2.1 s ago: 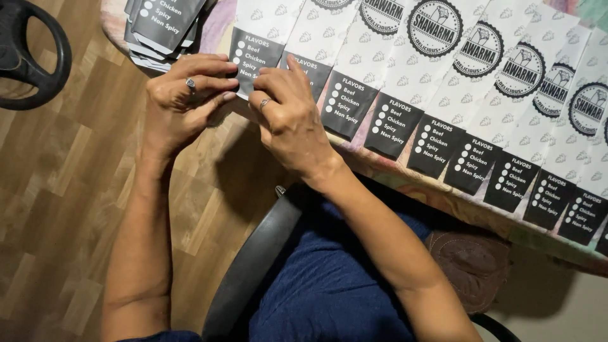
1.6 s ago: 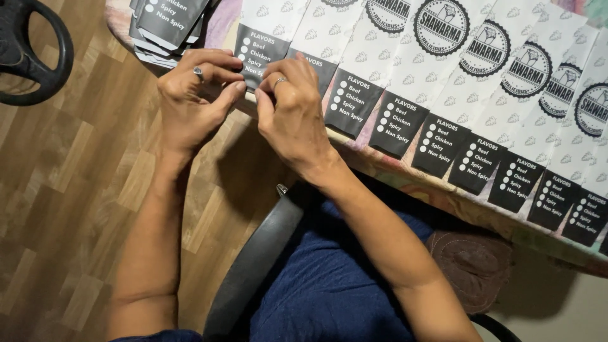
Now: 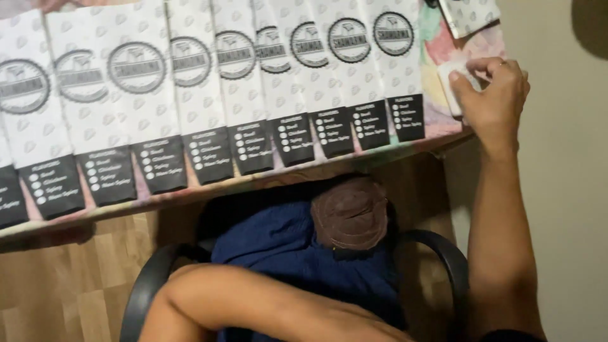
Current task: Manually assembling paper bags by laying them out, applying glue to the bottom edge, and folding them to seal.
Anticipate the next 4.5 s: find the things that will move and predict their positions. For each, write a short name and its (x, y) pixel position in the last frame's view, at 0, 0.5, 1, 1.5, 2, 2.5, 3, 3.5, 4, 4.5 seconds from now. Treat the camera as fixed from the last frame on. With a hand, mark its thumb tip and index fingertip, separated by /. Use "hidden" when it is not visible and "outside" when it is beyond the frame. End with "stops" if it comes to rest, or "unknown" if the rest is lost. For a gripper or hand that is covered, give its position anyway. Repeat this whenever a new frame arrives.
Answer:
white glue bottle with red tip: (458, 85) (473, 107) (491, 115) (533, 123) (504, 131) (495, 132) (492, 136) (503, 135) (469, 134) (470, 136)
right hand: (455, 76)/(467, 64) (452, 107)/(486, 101) (487, 109)/(498, 97) (531, 124)/(542, 110) (499, 137)/(533, 131) (485, 136)/(514, 133) (484, 139)/(514, 138) (496, 137)/(529, 137) (464, 137)/(494, 136) (467, 141)/(498, 139)

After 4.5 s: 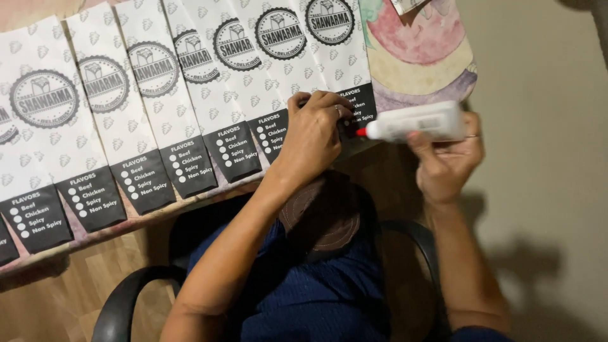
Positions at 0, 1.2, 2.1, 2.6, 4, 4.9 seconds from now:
white glue bottle with red tip: (416, 123) (379, 133) (386, 131) (394, 131) (317, 154) (329, 153)
left hand: (328, 127)/(349, 119) (320, 160)/(308, 140) (314, 143)/(308, 140) (296, 138)/(307, 144) (272, 177)/(260, 155) (247, 157)/(260, 155)
right hand: (413, 130)/(445, 124) (368, 141)/(399, 128) (380, 138)/(412, 129) (386, 136)/(417, 126) (312, 162)/(340, 146) (325, 158)/(354, 144)

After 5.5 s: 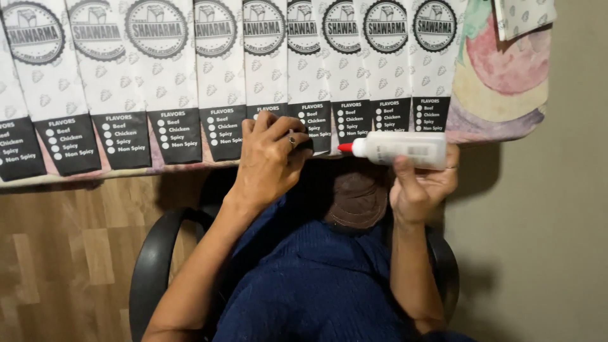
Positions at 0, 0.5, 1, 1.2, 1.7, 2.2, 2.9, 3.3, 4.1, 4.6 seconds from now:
white glue bottle with red tip: (401, 149) (352, 153) (370, 154) (352, 154) (374, 152) (300, 153) (311, 154) (349, 149) (250, 151) (276, 153)
left hand: (310, 149)/(305, 144) (305, 161)/(303, 145) (302, 144)/(304, 144) (291, 143)/(304, 145) (260, 145)/(264, 145) (259, 170)/(259, 148) (251, 149)/(258, 149) (232, 147)/(249, 145) (214, 172)/(208, 149) (212, 157)/(210, 149)
right hand: (399, 154)/(429, 148) (340, 161)/(367, 149) (362, 160)/(392, 152) (344, 159)/(372, 151) (363, 157)/(395, 152) (291, 163)/(317, 147) (304, 162)/(331, 147) (340, 157)/(370, 146) (248, 161)/(270, 141) (269, 162)/(293, 145)

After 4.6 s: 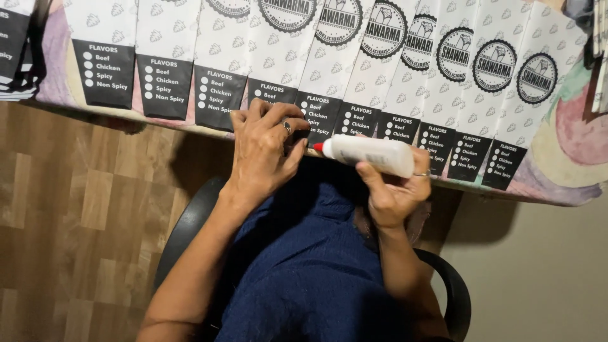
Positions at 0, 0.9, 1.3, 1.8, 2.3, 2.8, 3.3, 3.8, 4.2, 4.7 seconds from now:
white glue bottle with red tip: (369, 154) (342, 137) (290, 129) (326, 140) (324, 140) (283, 123) (238, 113) (259, 122) (271, 122) (230, 103)
left hand: (303, 139)/(307, 131) (259, 137)/(258, 121) (249, 149)/(253, 124) (254, 134)/(256, 122) (233, 122)/(256, 124) (204, 128)/(197, 110) (197, 137)/(194, 111) (198, 121)/(197, 109) (177, 114)/(198, 111) (150, 113)/(142, 97)
right hand: (359, 160)/(390, 151) (337, 144)/(367, 133) (286, 140)/(314, 122) (315, 147)/(347, 133) (317, 147)/(346, 136) (279, 133)/(308, 116) (236, 124)/(257, 102) (253, 131)/(277, 110) (265, 131)/(292, 112) (227, 115)/(253, 93)

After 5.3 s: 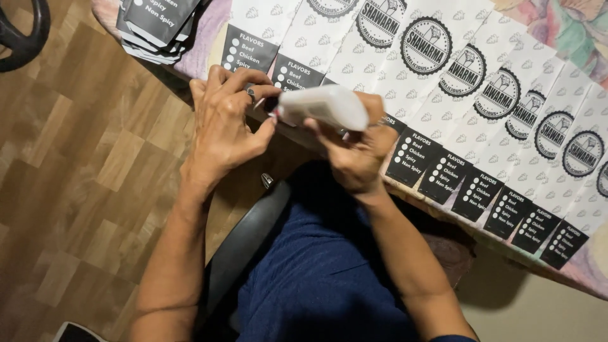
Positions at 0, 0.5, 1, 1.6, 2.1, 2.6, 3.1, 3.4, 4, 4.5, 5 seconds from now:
white glue bottle with red tip: (321, 107) (335, 119) (353, 122) (283, 78) (279, 72) (286, 80) (262, 73) (345, 92) outside outside outside
left hand: (274, 119)/(277, 95) (273, 108)/(277, 93) (250, 101)/(275, 88) (223, 88)/(228, 69) (217, 95)/(228, 67) (225, 81)/(228, 66) (197, 80)/(223, 69) (202, 81)/(229, 66) (401, 154)/(406, 148) (596, 274)/outside (574, 265)/(587, 258)
right hand: (311, 121)/(334, 103) (321, 129)/(349, 113) (344, 130)/(370, 119) (271, 94)/(300, 67) (264, 89)/(288, 66) (275, 96)/(300, 73) (251, 94)/(270, 74) (344, 99)/(374, 91) outside outside (585, 268)/(596, 267)

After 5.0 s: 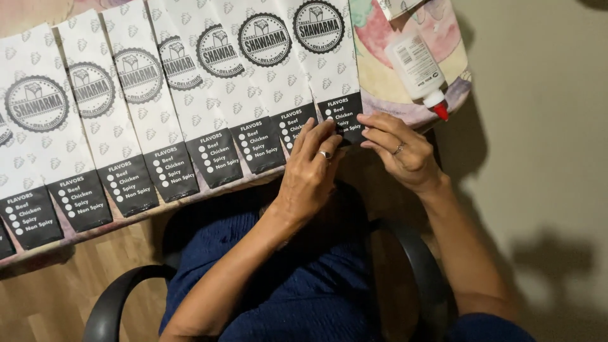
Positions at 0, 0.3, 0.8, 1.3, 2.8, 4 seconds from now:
left hand: (345, 147)/(339, 137) (346, 147)/(340, 145) (341, 141)/(338, 148) (342, 142)/(334, 148) (306, 164)/(307, 158) (304, 159)/(292, 158)
right hand: (359, 140)/(360, 133) (363, 139)/(364, 138) (365, 133)/(367, 135) (357, 132)/(374, 128) (353, 134)/(342, 125) (311, 146)/(323, 142)

